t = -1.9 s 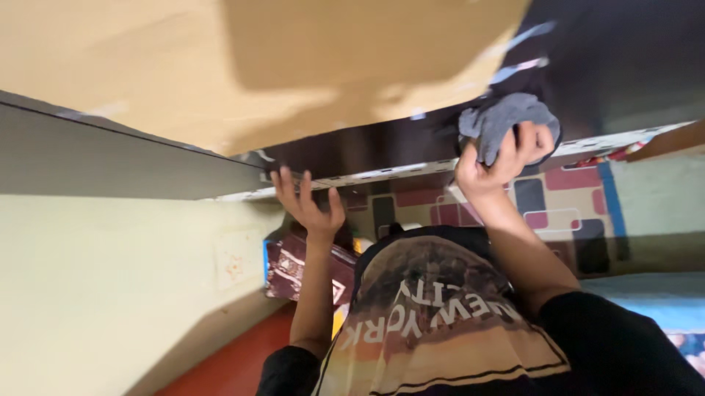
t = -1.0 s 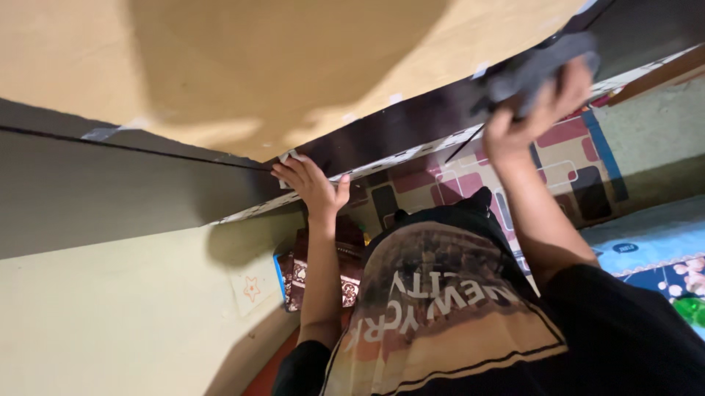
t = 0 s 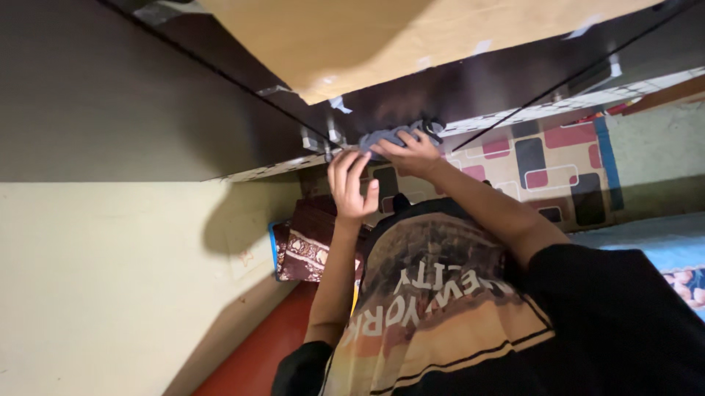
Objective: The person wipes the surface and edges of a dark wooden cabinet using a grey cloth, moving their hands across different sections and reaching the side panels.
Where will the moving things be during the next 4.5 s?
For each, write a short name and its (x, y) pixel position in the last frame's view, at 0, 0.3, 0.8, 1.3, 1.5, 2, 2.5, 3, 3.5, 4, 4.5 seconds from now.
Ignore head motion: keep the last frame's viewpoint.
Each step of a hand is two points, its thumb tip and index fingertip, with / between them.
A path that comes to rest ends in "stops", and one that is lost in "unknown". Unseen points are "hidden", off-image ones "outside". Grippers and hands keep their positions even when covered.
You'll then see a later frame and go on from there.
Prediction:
grey cleaning cloth with yellow underside: (399, 139) (475, 117) (443, 110) (415, 138) (461, 129) (489, 99) (567, 74) (532, 132) (588, 95) (660, 81) (625, 84)
left hand: (376, 178)/(366, 154) (383, 170)/(377, 151) (376, 168)/(371, 145) (387, 151)/(388, 159) (403, 158)/(400, 164) (416, 170)/(414, 169) (437, 182)/(435, 169) (462, 184)/(458, 173) (512, 176)/(507, 164) (607, 115)/(619, 86) (638, 85)/(631, 66)
right hand: (387, 157)/(373, 144) (456, 136)/(447, 124) (416, 130)/(426, 116) (417, 153)/(392, 144) (454, 143)/(435, 133) (465, 114)/(480, 102) (527, 88)/(560, 73) (523, 146)/(542, 127) (557, 105)/(586, 85) (636, 106)/(669, 81) (605, 110)/(618, 88)

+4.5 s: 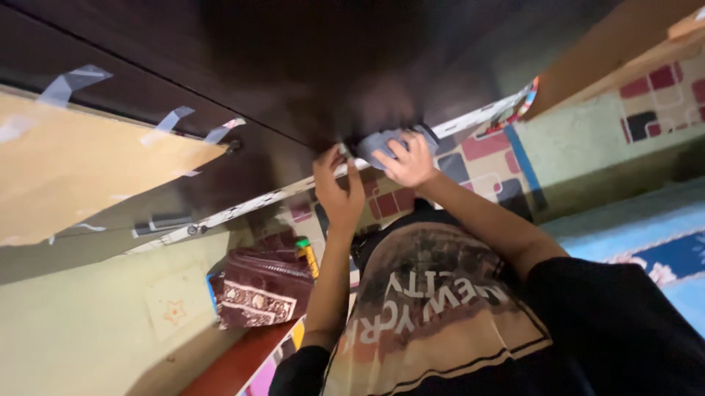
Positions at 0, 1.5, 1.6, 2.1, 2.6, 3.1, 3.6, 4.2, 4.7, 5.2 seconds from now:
grey cleaning cloth with yellow underside: (391, 144) hidden hidden (501, 91) outside (387, 125) (491, 107) (374, 170) (478, 126) (351, 186)

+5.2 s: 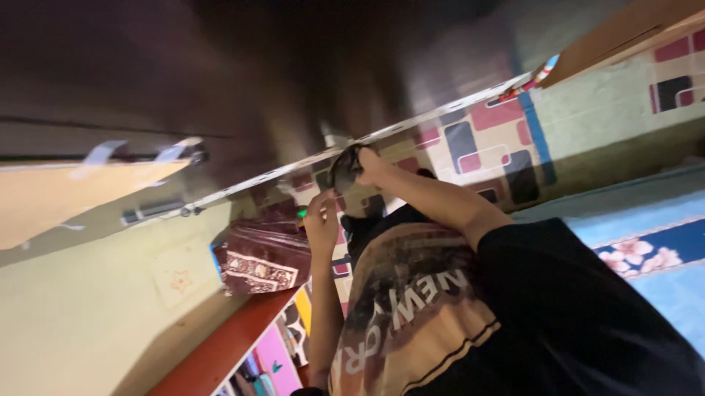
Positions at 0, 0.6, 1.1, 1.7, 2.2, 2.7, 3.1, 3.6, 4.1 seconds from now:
grey cleaning cloth with yellow underside: (347, 168) (283, 246) (217, 282) (67, 281) (32, 242) outside outside (99, 223) outside
left hand: (330, 200)/(330, 191) (267, 259)/(268, 243) (191, 298)/(184, 289) (81, 267)/(52, 279) (82, 225)/(33, 226) outside outside (96, 219)/(85, 209) outside
right hand: (358, 146)/(356, 141) (296, 235)/(289, 225) (249, 270)/(233, 265) (201, 265)/(183, 258) (177, 254)/(163, 245) (127, 275)/(114, 267) (105, 276)/(89, 271) (138, 248)/(130, 247) (115, 269)/(101, 272)

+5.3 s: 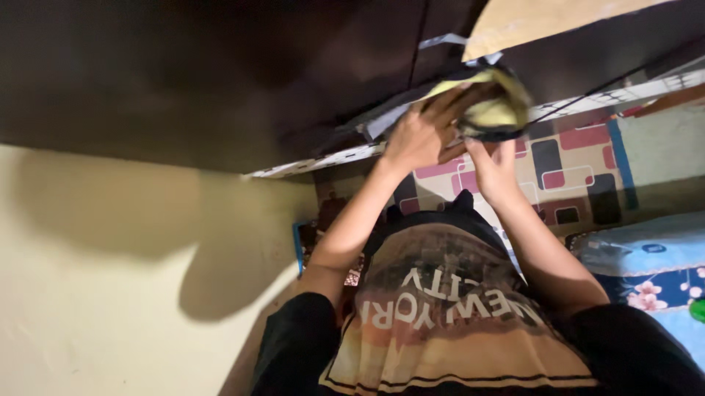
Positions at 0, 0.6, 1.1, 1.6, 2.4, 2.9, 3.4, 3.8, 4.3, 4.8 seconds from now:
grey cleaning cloth with yellow underside: (474, 105) (491, 141) (517, 136) (573, 137) (638, 173) (628, 170) (651, 139) (649, 154) outside (671, 41)
left hand: (472, 138)/(476, 108) (484, 158)/(445, 110) (486, 157)/(485, 139) (552, 154)/(544, 138) (621, 139)/(622, 139) (601, 172)/(586, 150) (624, 163)/(605, 133) (623, 152)/(614, 138) (531, 138)/(530, 133) (427, 139)/(424, 135)
right hand: (470, 135)/(477, 112) (509, 153)/(509, 132) (545, 139)/(537, 131) (612, 117)/(587, 135) (702, 151)/(650, 153) (658, 171)/(652, 158) (680, 162)/(691, 138) (638, 161)/(666, 131) outside (585, 63)/(623, 59)

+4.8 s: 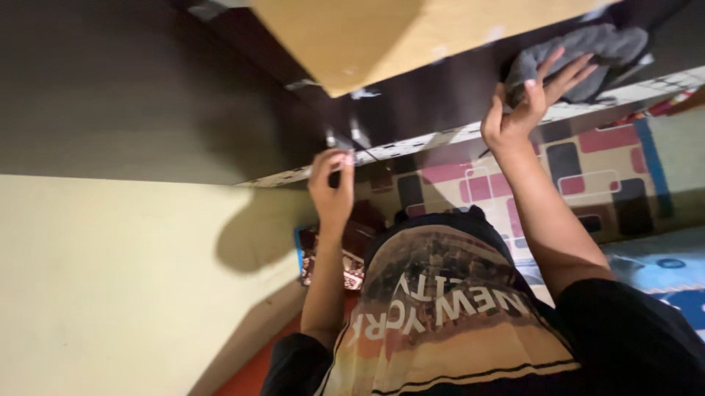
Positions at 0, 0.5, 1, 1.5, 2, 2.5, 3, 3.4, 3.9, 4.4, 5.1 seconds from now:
grey cleaning cloth with yellow underside: (575, 62) (344, 130) (351, 114) (355, 116) (384, 134) (372, 148) (345, 193) (316, 141) (198, 166) (292, 175) (236, 191)
left hand: (351, 159)/(348, 156) (317, 176)/(317, 174) (309, 177)/(309, 178) (325, 182)/(326, 181) (321, 182)/(322, 182) (338, 177)/(340, 169) (317, 186)/(318, 180) (285, 201)/(294, 196) (233, 235)/(247, 219) (240, 232)/(256, 218) (244, 234)/(260, 219)
right hand: (507, 83)/(526, 81) (344, 154)/(307, 148) (345, 125)/(331, 106) (339, 125)/(317, 117) (381, 133)/(366, 129) (377, 159)/(372, 139) (360, 192)/(347, 175) (322, 155)/(302, 145) (214, 157)/(179, 153) (275, 169)/(248, 164) (262, 176)/(236, 169)

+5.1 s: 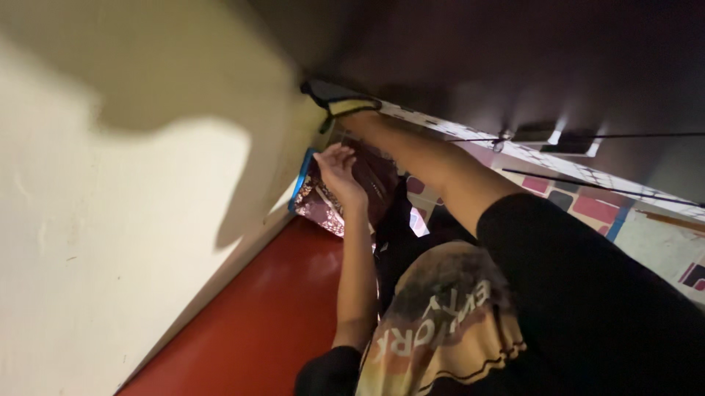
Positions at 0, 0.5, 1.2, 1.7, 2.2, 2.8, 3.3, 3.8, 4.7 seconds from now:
grey cleaning cloth with yellow underside: (339, 99) (467, 146) (497, 107) outside outside (580, 132) hidden (332, 59) (556, 239)
left hand: (317, 157)/(341, 147) (350, 149)/(374, 144) (375, 159)/(405, 149) (327, 181)/(363, 152) (347, 201)/(389, 158) (500, 125)/(479, 44) (393, 45)/outside (298, 193)/(289, 149) (514, 229)/(515, 210)
right hand: (380, 98)/(363, 72) (439, 140)/(421, 117) (513, 116)/(476, 89) outside outside (564, 146)/(555, 116) unknown

